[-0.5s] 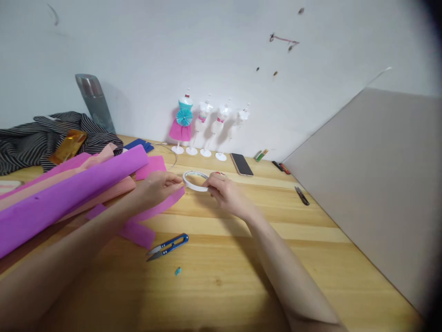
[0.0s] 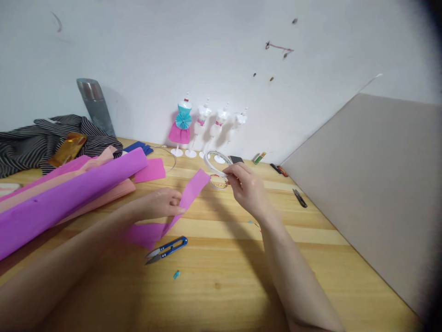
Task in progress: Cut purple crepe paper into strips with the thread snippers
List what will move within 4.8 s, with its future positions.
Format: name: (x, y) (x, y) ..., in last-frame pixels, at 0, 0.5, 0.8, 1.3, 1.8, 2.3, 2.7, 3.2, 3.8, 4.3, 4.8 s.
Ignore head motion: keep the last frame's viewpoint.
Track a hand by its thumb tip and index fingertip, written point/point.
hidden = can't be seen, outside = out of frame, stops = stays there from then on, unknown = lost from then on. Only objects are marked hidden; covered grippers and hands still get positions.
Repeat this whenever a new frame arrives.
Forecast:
purple crepe paper strip: (171, 219) (161, 223) (158, 232) (158, 232) (158, 232) (158, 232) (158, 232) (158, 232) (158, 232) (153, 232) (154, 232)
white tape roll: (218, 163) (236, 155) (216, 165) (207, 173) (204, 177) (199, 188) (201, 192) (206, 196) (200, 183) (147, 124) (147, 126)
left hand: (184, 214)/(177, 214) (176, 206)/(178, 198) (193, 189)/(195, 181) (186, 192)/(178, 206) (176, 185)/(165, 196) (176, 183)/(168, 193) (184, 190)/(175, 200) (192, 196)/(188, 191) (186, 175)/(182, 199) (101, 109)/(132, 152) (108, 107)/(134, 153)
right hand: (231, 175)/(222, 177) (248, 167)/(238, 168) (230, 178)/(219, 180) (221, 183)/(211, 183) (222, 191)/(212, 186) (214, 193)/(212, 196) (219, 189)/(217, 196) (229, 185)/(222, 193) (231, 186)/(221, 170) (199, 231)/(199, 226) (203, 234)/(201, 234)

